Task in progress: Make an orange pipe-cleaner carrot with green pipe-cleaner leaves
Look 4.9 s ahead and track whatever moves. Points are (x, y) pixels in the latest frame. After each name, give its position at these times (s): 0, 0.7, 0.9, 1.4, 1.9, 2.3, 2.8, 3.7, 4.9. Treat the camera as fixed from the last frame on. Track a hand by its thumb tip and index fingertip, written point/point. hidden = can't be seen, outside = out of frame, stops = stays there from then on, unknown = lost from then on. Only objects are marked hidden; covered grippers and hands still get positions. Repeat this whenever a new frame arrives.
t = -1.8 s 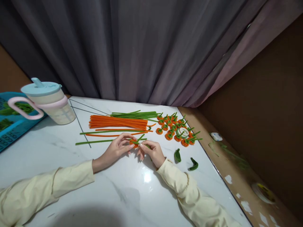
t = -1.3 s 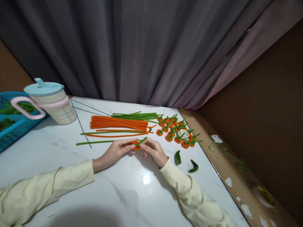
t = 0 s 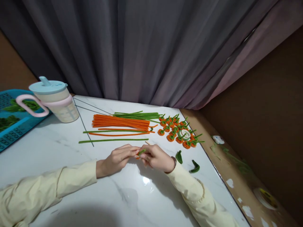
left hand: (133, 155)/(140, 158) (140, 147)/(144, 149) (140, 147)/(144, 150) (140, 150)/(145, 149) (140, 152)/(145, 149) (138, 155)/(144, 146) (137, 150)/(144, 143) (140, 147)/(133, 160) (136, 154)/(143, 146)
right hand: (141, 155)/(141, 159) (142, 153)/(141, 154) (142, 152)/(142, 153) (142, 152)/(144, 155) (142, 153)/(141, 155) (144, 153)/(140, 153) (145, 154)/(141, 154) (138, 154)/(137, 155) (143, 149)/(145, 149)

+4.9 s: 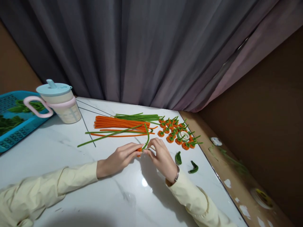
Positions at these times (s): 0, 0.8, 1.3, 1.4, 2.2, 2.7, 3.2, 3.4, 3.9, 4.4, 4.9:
orange pipe-cleaner coil with long green stem: (141, 149) (141, 155) (143, 156) (143, 157) (142, 156) (143, 158) (142, 157) (142, 158) (142, 156) (143, 151) (143, 152)
left hand: (138, 154)/(145, 146) (137, 160)/(145, 155) (136, 161)/(147, 155) (136, 161)/(147, 156) (139, 156)/(143, 154) (140, 157)/(143, 157) (142, 154)/(141, 154) (141, 155)/(142, 155) (143, 151)/(142, 153) (143, 156)/(146, 150) (141, 155)/(146, 151)
right hand: (144, 149)/(146, 149) (145, 156)/(143, 157) (144, 158)/(144, 158) (143, 159)/(144, 158) (146, 158)/(145, 156) (147, 158)/(146, 154) (148, 158)/(145, 155) (149, 160)/(145, 157) (151, 164)/(143, 157) (148, 158)/(144, 155) (148, 157)/(147, 158)

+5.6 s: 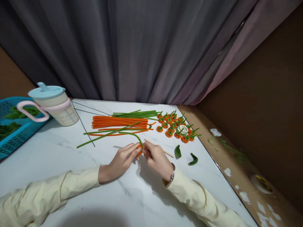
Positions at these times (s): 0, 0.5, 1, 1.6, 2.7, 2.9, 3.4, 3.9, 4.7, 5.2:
orange pipe-cleaner coil with long green stem: (140, 151) (141, 150) (139, 152) (137, 154) (142, 154) (143, 156) (143, 157) (143, 156) (140, 153) (140, 155)
left hand: (139, 149)/(140, 155) (139, 149)/(142, 152) (142, 149)/(139, 158) (141, 151)/(140, 154) (143, 152)/(145, 153) (143, 154)/(144, 156) (145, 153)/(145, 158) (144, 157)/(145, 156) (141, 154)/(142, 153) (139, 157)/(142, 156)
right hand: (147, 155)/(145, 154) (146, 155)/(144, 154) (145, 158)/(141, 152) (152, 156)/(144, 156) (146, 156)/(146, 153) (147, 155)/(147, 155) (148, 157)/(146, 160) (146, 156)/(145, 155) (145, 150)/(147, 150) (146, 159)/(149, 165)

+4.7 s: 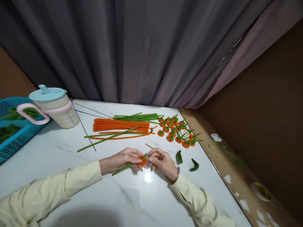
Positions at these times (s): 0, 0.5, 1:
orange pipe-cleaner coil with long green stem: (143, 160) (143, 163) (140, 170)
left hand: (144, 162)/(145, 160) (143, 165)/(145, 164) (140, 173)/(141, 172)
right hand: (148, 157)/(149, 156) (148, 166)/(151, 172) (145, 174)/(145, 168)

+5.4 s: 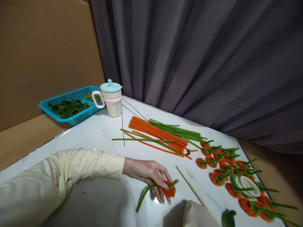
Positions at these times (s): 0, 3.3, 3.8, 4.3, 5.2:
orange pipe-cleaner coil with long green stem: (169, 189) (175, 185) (179, 192) (184, 204) (184, 202)
left hand: (169, 188)/(171, 185) (179, 186)/(176, 185) (183, 194)/(182, 188) (169, 202)/(192, 215) (173, 213)/(193, 202)

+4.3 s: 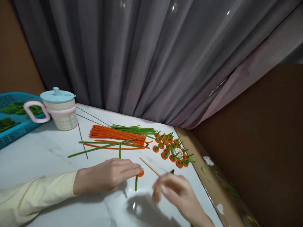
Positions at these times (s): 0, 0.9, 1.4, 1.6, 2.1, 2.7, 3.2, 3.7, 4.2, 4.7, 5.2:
orange pipe-cleaner coil with long green stem: (140, 173) (142, 176) (140, 179) (138, 180) (137, 179) (137, 180) (136, 181) (136, 178) (137, 183) stops
left hand: (131, 177)/(144, 177) (136, 187)/(147, 172) (137, 187)/(145, 172) (137, 186)/(144, 172) (135, 183)/(144, 170) (135, 184)/(145, 170) (135, 187)/(144, 172) (136, 183)/(142, 172) (137, 186)/(144, 179) (137, 186)/(143, 175) (137, 187)/(142, 176)

